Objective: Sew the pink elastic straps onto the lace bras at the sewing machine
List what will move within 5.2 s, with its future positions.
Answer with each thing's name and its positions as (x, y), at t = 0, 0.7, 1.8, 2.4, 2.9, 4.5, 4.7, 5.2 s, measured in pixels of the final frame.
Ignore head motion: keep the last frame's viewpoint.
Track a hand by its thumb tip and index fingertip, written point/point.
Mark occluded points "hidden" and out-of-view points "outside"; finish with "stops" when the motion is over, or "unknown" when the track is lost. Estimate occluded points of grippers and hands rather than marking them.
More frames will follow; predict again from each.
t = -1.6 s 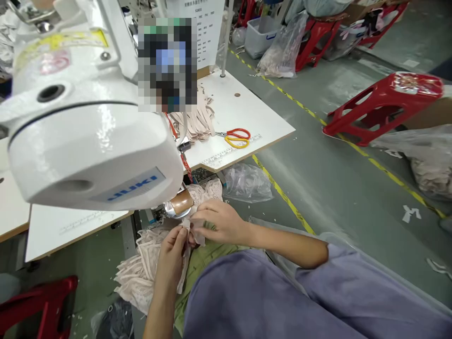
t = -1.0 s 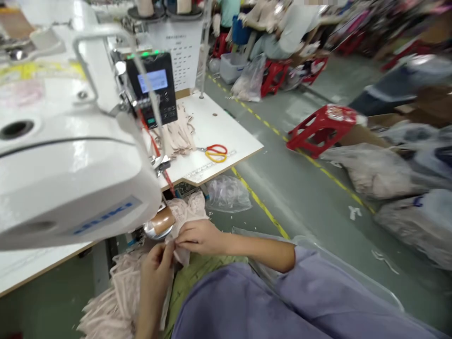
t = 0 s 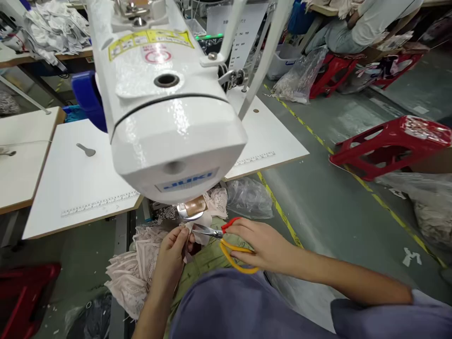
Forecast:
red and yellow scissors: (225, 240) (221, 247) (241, 164) (241, 142) stops
pink lace bra: (200, 229) (196, 234) (198, 229) (216, 225) (193, 224) (192, 217) (195, 211) (194, 215)
left hand: (189, 227)/(194, 235) (183, 231)/(186, 241) (184, 228)/(191, 236) unknown
right hand: (234, 254)/(225, 236) (233, 261)/(219, 238) (237, 184)/(234, 171) (218, 204)/(217, 211) (206, 203)/(206, 206) unknown

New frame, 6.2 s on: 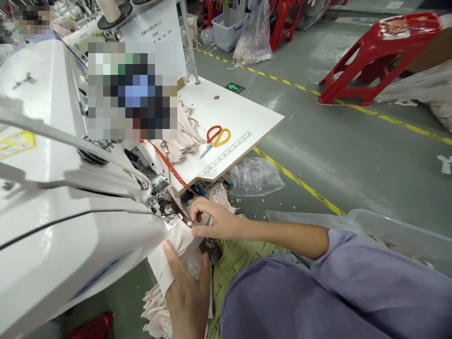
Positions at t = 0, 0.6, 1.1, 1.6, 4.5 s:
pink lace bra: (181, 247) (224, 245) (232, 256) (212, 253) (185, 320)
left hand: (199, 255)/(162, 243) (255, 282)/(220, 250) (217, 269)/(206, 239) (213, 271)/(221, 281) outside
right hand: (190, 234)/(195, 223) (219, 232)/(217, 239) (223, 249)/(225, 255) (229, 271)/(228, 263) (197, 275)/(185, 252)

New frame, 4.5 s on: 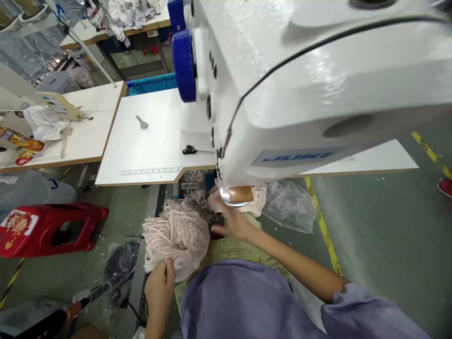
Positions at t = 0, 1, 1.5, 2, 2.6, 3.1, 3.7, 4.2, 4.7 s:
pink lace bra: hidden (272, 230) (262, 208) (253, 225) (258, 219) (259, 216) (259, 216) (251, 209) (252, 210)
pink elastic strap: hidden (308, 102) (294, 167) (254, 168) hidden hidden (250, 172) (239, 169) (241, 168)
left hand: (173, 260)/(174, 277) (254, 211)/(251, 215) (236, 199)/(235, 184) (237, 200)/(231, 186) (243, 202)/(245, 191) (240, 196)/(240, 186) (242, 194)/(240, 187) (233, 197)/(235, 190) (234, 199)/(236, 192)
right hand: (211, 228)/(208, 206) (309, 101)/(307, 108) (298, 164)/(288, 173) (247, 161)/(249, 162) (244, 161)/(250, 159) (246, 161)/(248, 159) (245, 161)/(248, 158) (239, 159)/(241, 157) (242, 160)/(245, 158)

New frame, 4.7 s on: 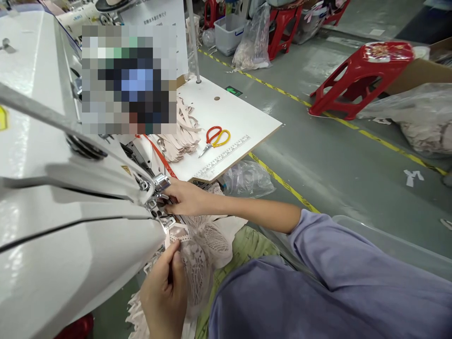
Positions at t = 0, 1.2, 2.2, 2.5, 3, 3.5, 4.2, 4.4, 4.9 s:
pink lace bra: (198, 252) (203, 241) (196, 246) (193, 250) (195, 250) (197, 259) (273, 265) (255, 270) (203, 261)
pink elastic strap: (168, 218) (176, 216) (166, 218) (164, 219) (165, 216) (169, 215) (248, 215) (254, 200) (260, 207)
left hand: (176, 255)/(178, 242) (197, 245)/(183, 225) (158, 249)/(157, 242) (160, 245)/(165, 251) (165, 240)/(158, 243) (172, 240)/(172, 235) (262, 285)/(258, 287) (234, 301)/(229, 304) (165, 266)/(158, 259)
right hand: (165, 208)/(166, 206) (165, 204)/(159, 202) (161, 205)/(157, 202) (159, 205)/(157, 202) (162, 203)/(160, 200) (165, 202)/(164, 200) (234, 194)/(238, 191) (256, 167)/(263, 170) (254, 169)/(258, 171)

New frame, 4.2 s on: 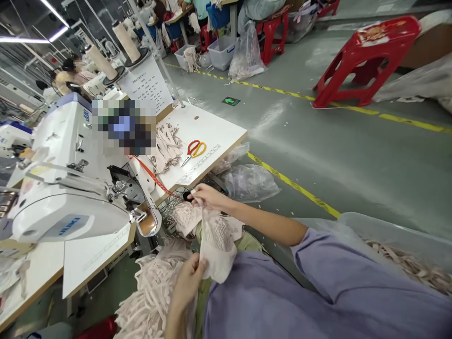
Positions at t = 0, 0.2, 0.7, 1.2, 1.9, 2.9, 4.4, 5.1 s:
pink lace bra: (217, 245) (210, 251) (172, 245) (172, 256) (165, 262) (159, 262) (156, 249) (159, 246)
pink elastic strap: (203, 209) (220, 199) (214, 202) (169, 244) (162, 249) (157, 253) (155, 232) (153, 230)
left hand: (206, 258)/(208, 263) (189, 271)/(190, 277) (150, 250)/(147, 247) (166, 248)/(172, 247) (157, 253)/(161, 251) (155, 249)/(157, 250) (147, 246)/(148, 243) (145, 239)/(151, 241)
right hand: (191, 194)/(197, 191) (218, 172)/(225, 174) (206, 174)/(212, 175) (172, 247)/(171, 244) (165, 253)/(165, 253) (155, 254)/(160, 257) (150, 239)/(149, 242) (145, 233)/(147, 235)

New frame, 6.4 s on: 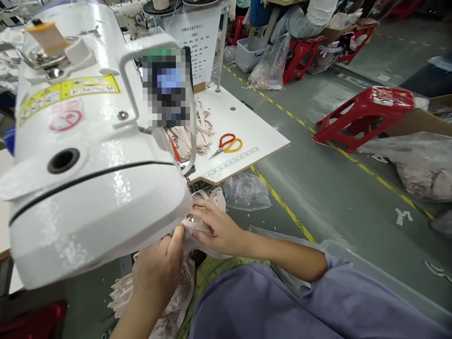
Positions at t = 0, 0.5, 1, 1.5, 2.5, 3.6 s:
pink lace bra: (201, 241) (204, 227) (203, 223) (204, 224) (198, 245) (195, 270)
pink elastic strap: (191, 222) (196, 207) (189, 203) (193, 204) (210, 229) (172, 251)
left hand: (176, 241)/(180, 226) (178, 239)/(178, 221) (180, 237)/(178, 221) (177, 239)/(178, 220) (190, 261)/(195, 255) (170, 259)/(175, 254)
right hand: (194, 233)/(185, 210) (192, 211)/(180, 213) (189, 210)/(173, 206) (190, 209)/(173, 204) (204, 260)/(207, 261) (178, 256)/(174, 248)

